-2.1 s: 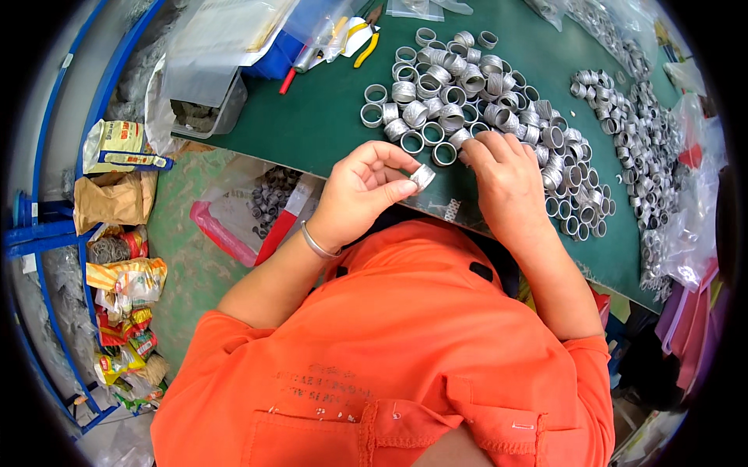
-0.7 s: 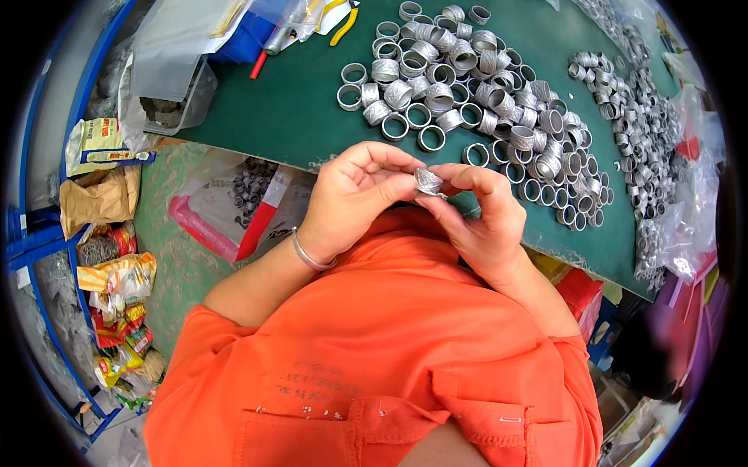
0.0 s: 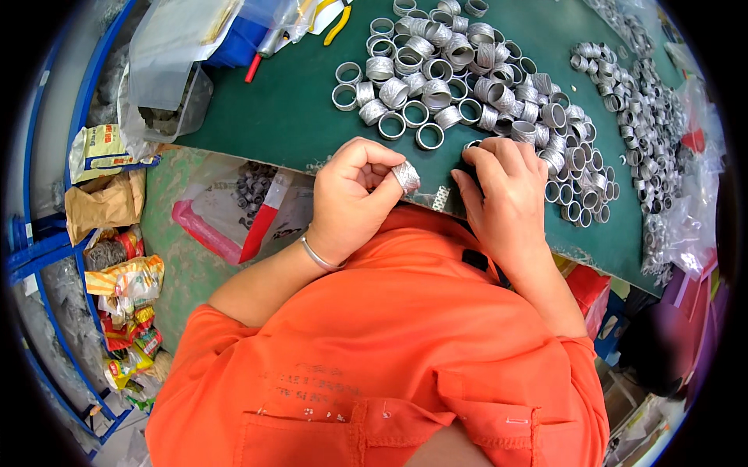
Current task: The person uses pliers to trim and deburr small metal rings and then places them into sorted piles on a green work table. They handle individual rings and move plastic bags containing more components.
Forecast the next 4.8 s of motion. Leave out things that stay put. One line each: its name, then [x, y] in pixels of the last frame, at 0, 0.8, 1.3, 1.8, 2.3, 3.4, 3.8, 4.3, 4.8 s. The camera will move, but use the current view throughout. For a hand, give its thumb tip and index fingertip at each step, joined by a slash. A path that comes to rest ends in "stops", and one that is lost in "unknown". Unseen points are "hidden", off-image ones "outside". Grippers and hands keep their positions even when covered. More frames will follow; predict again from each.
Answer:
silver metal ring: [406, 177] [403, 167] [402, 169] [400, 167] [418, 161] hidden hidden hidden hidden
silver metal ring: [473, 152] [447, 164] [451, 174] [448, 167] [453, 165] [436, 143] stops
silver metal ring: hidden hidden hidden hidden hidden [509, 147] [519, 135] [494, 146] [284, 160]
silver metal ring: hidden hidden hidden hidden hidden hidden [543, 160] [550, 175] [313, 163]
left hand: [405, 175]/[401, 162] [399, 164]/[402, 146] [396, 163]/[416, 152] [391, 166]/[418, 158] [399, 168]/[432, 155] [437, 138]/[446, 121] [503, 156]/[510, 134] [493, 140]/[503, 127] [293, 174]/[306, 142]
right hand: [465, 177]/[471, 157] [453, 187]/[463, 163] [450, 196]/[457, 141] [450, 189]/[453, 154] [453, 191]/[446, 152] [595, 298]/[609, 297] [546, 172]/[563, 153] [552, 167]/[545, 154] [485, 141]/[476, 122]

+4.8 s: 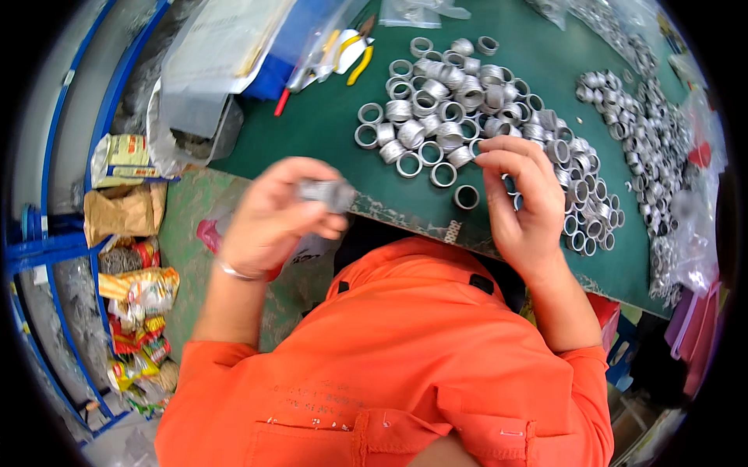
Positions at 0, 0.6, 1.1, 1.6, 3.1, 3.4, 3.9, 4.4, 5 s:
silver metal ring: [393, 151] [390, 145] [321, 181] hidden hidden hidden hidden hidden hidden
silver metal ring: hidden hidden hidden [365, 129] [371, 125] [283, 194] hidden hidden hidden
silver metal ring: [409, 163] [409, 163] [409, 163] [409, 163] [409, 163] [409, 163] [411, 165] [361, 178] hidden
silver metal ring: hidden hidden hidden hidden hidden hidden [446, 175] [383, 188] hidden
left hand: [321, 205]/[332, 176] [390, 160]/[386, 142] [331, 196]/[348, 162] [326, 167]/[322, 150] [346, 118]/[372, 108] [281, 190]/[293, 182] [405, 181]/[405, 163] [355, 167]/[379, 157] [351, 173]/[356, 156]
right hand: [494, 179]/[485, 162] [440, 130]/[433, 123] [375, 184]/[352, 178] [420, 106]/[409, 93] [421, 124]/[409, 107] [392, 127]/[370, 118] [456, 192]/[457, 182] [404, 206]/[404, 187] [469, 137]/[462, 124]

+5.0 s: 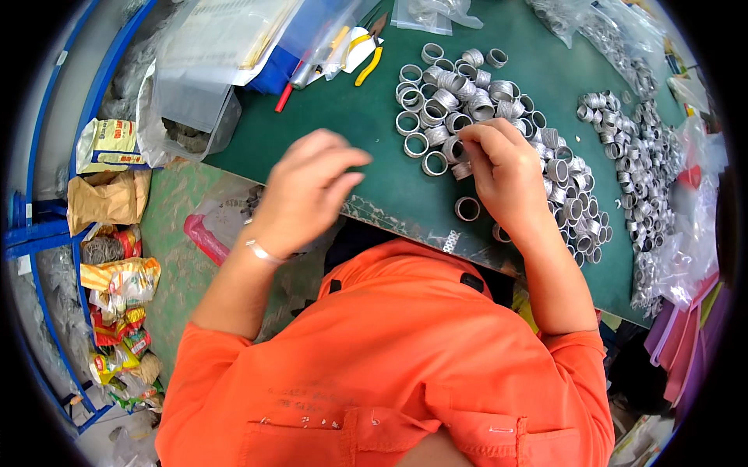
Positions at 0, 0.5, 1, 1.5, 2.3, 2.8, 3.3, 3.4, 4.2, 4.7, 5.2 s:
silver metal ring: [416, 145] [394, 139] [382, 162] hidden hidden hidden hidden hidden hidden hidden hidden
silver metal ring: [435, 163] [435, 163] [435, 163] [435, 163] [311, 221] hidden hidden hidden hidden hidden hidden
silver metal ring: [467, 209] [467, 209] [467, 209] [467, 209] [467, 209] [462, 193] [411, 198] hidden hidden hidden hidden
silver metal ring: hidden [434, 137] [434, 137] [434, 137] [434, 137] [434, 137] [400, 186] [353, 198] hidden hidden hidden
silver metal ring: [408, 121] [408, 121] [408, 121] [408, 121] [408, 121] [408, 121] [408, 121] [408, 121] [404, 117] [300, 203] hidden
silver metal ring: hidden hidden hidden hidden [454, 150] [454, 150] [454, 150] [454, 150] [460, 170] hidden hidden
left hand: [352, 178]/[359, 162] [390, 152]/[386, 139] [351, 140]/[396, 143] [263, 218]/[255, 207] [309, 220]/[330, 214] [395, 167]/[387, 142] [399, 183]/[419, 173] [347, 200]/[363, 193] [407, 134]/[407, 116] [292, 199]/[313, 188] [358, 142]/[353, 116]
right hand: [472, 149]/[467, 137] [399, 243]/[409, 230] [435, 196]/[445, 189] [476, 172]/[469, 158] [470, 194]/[457, 176] [469, 211]/[466, 170] [440, 207]/[423, 189] [438, 198]/[427, 178] [467, 189]/[473, 161] [429, 155]/[426, 129] [451, 153]/[453, 133]

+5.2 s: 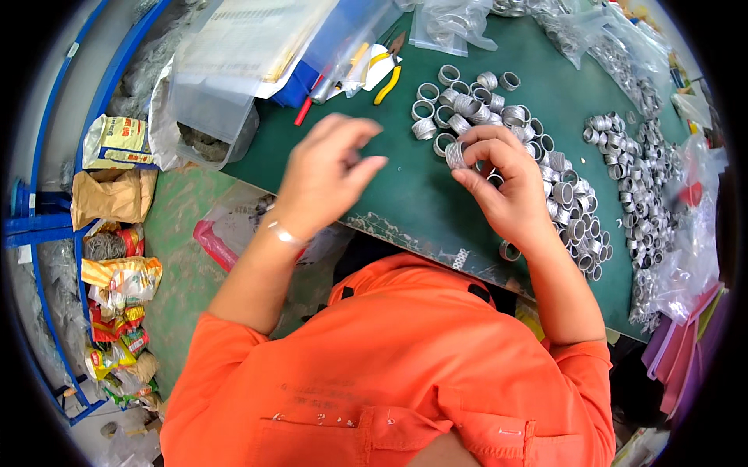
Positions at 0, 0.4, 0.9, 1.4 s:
silver metal ring: [424, 128] [415, 145] hidden hidden
silver metal ring: [457, 154] [468, 174] hidden hidden
left hand: [377, 160]/[373, 134] [417, 154]/[426, 134] [274, 243]/[271, 227] [440, 148]/[438, 138]
right hand: [465, 175]/[469, 157] [460, 196]/[469, 152] [472, 140]/[477, 127] [499, 174]/[516, 143]

